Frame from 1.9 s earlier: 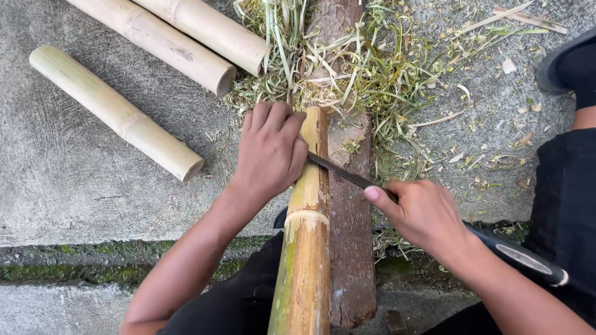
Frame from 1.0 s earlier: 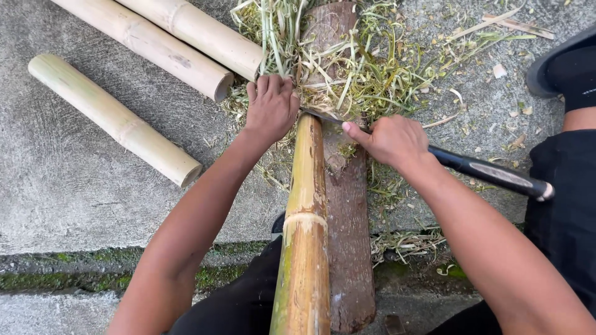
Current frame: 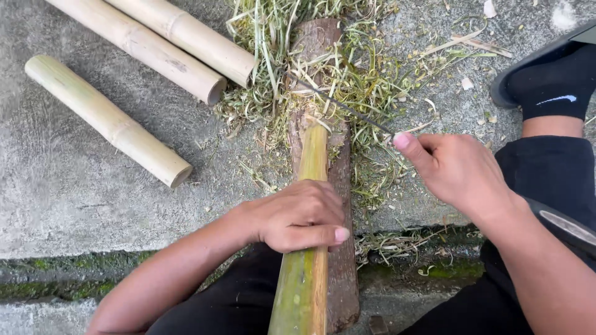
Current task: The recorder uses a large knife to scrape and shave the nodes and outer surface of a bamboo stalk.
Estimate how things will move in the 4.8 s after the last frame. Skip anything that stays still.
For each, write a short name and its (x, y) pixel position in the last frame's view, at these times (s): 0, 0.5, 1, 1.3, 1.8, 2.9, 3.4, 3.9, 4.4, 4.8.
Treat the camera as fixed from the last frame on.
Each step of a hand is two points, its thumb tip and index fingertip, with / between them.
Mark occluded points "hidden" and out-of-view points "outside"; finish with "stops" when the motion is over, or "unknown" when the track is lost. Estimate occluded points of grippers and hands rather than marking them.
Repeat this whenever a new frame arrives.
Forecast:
large knife with black handle: (410, 142) (409, 170) (387, 208) (371, 166) (369, 163) (368, 186) (369, 180) (366, 169) (371, 152) (370, 168)
long yellow-green bamboo stalk: (307, 228) (291, 216) (297, 210) (299, 212) (311, 218) (311, 214) (309, 214) (307, 214) (311, 215) (312, 216)
left hand: (343, 232)/(315, 238) (316, 224)/(309, 230) (302, 278)/(325, 271) (303, 283)/(325, 273) (313, 291)/(327, 282) (322, 294)/(302, 279) (320, 296)/(301, 279) (314, 294)/(297, 277) (321, 300)/(309, 287) (324, 302)/(306, 283)
right hand: (397, 137)/(417, 161) (390, 168)/(414, 177) (367, 208)/(402, 220) (354, 166)/(380, 189) (359, 160)/(377, 180) (342, 182)/(367, 192) (345, 181)/(378, 195) (345, 168)/(374, 183) (353, 156)/(387, 176) (348, 171)/(382, 185)

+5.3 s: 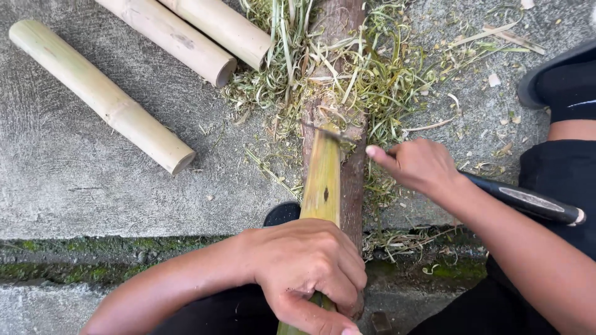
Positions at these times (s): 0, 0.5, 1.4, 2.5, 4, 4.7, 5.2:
large knife with black handle: (386, 153) (381, 159) (379, 152) (383, 176) (380, 154) (380, 158) (378, 142)
left hand: outside/(322, 314) outside/(315, 307) outside/(320, 312) outside/(311, 300) (341, 334)/(320, 314) outside/(309, 298) outside/(308, 301)
right hand: (368, 158)/(404, 178) (358, 166)/(392, 178) (358, 162)/(396, 177) (357, 186)/(399, 182) (359, 159)/(397, 164) (358, 166)/(393, 169) (354, 153)/(386, 157)

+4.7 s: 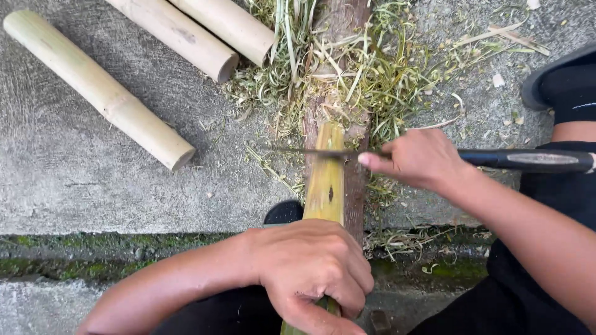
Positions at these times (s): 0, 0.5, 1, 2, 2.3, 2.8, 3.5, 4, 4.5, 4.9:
large knife with black handle: (384, 155) (381, 140) (382, 140) (385, 146) (387, 160) (373, 155) (455, 134) (558, 165) (499, 149) (479, 151)
long yellow-green bamboo stalk: (323, 220) (320, 220) (322, 222) (322, 217) (323, 214) (326, 224) (322, 285) (337, 294) (346, 292) (336, 286)
left hand: outside/(314, 299) outside/(313, 301) outside/(317, 303) outside/(319, 309) outside/(316, 303) outside/(327, 321) (339, 270)/(334, 254) (298, 315)/(362, 298) (344, 313)/(379, 282) (340, 290)/(373, 259)
right hand: (362, 163)/(396, 168) (358, 150)/(389, 155) (359, 150)/(392, 153) (369, 149)/(383, 157) (372, 154)/(387, 169) (368, 152)/(382, 181) (423, 160)/(436, 160) (527, 199)/(542, 184) (477, 165)/(478, 150) (447, 166)/(474, 171)

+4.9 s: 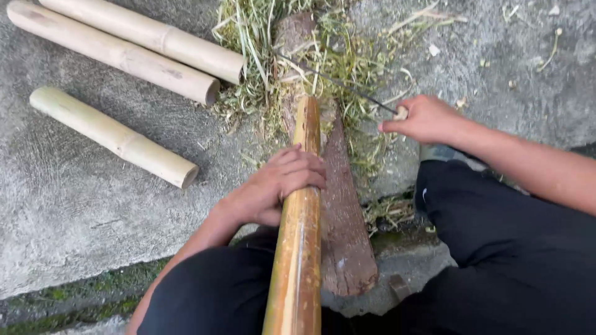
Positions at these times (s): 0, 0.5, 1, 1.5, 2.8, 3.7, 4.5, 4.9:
large knife with black handle: (400, 114) (399, 141) (399, 148) (401, 140) (399, 168) (406, 170) (418, 167) (397, 143)
long yellow-green bamboo stalk: (301, 209) (301, 200) (310, 183) (318, 186) (329, 179) (328, 170) stops
left hand: (311, 222)/(325, 190) (260, 138)/(294, 123) (303, 214)/(317, 208) (363, 212)/(335, 227) (296, 277)/(355, 220) (344, 149)/(327, 139) (330, 115)/(315, 126) (315, 104)/(304, 113)
right hand: (381, 129)/(405, 130) (382, 153)/(402, 154) (382, 158)/(404, 160) (383, 149)/(405, 149) (381, 177)/(402, 178) (382, 181)/(401, 180) (395, 185)/(419, 183) (378, 150)/(403, 158)

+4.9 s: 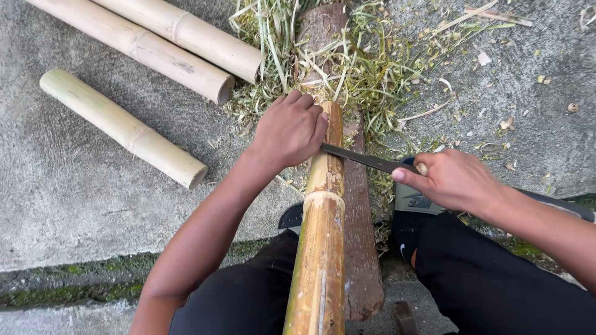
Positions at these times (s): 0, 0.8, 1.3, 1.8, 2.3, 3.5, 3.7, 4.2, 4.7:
large knife with black handle: (418, 169) (429, 203) (419, 178) (428, 195) (429, 203) (429, 186) (416, 170) (417, 177) (416, 167)
left hand: (323, 117)/(312, 123) (318, 144)/(309, 146) (311, 130)/(298, 144) (320, 137)/(310, 137) (319, 154)/(310, 149) (317, 141)/(308, 143) (316, 127)/(304, 135) (315, 140)/(306, 145) (313, 137)/(300, 149)
right hand: (395, 172)/(426, 183) (408, 212)/(446, 220) (402, 188)/(443, 199) (406, 204)/(448, 214) (411, 214)/(448, 218) (406, 194)/(452, 201) (396, 177)/(434, 187) (396, 188)/(434, 197) (398, 178)/(442, 187)

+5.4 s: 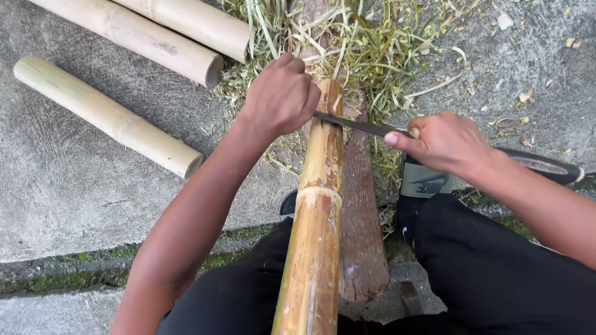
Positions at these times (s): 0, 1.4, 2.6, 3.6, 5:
large knife with black handle: (412, 134) (440, 110) (428, 150) (422, 127) (409, 116)
left hand: (309, 84)/(293, 104) (359, 223)/(323, 223) (320, 87)/(312, 84) (320, 78)/(310, 82) (313, 64)/(307, 63)
right hand: (389, 142)/(429, 155) (408, 128)/(430, 119) (407, 153)/(438, 165) (399, 131)/(438, 147) (391, 118)/(427, 137)

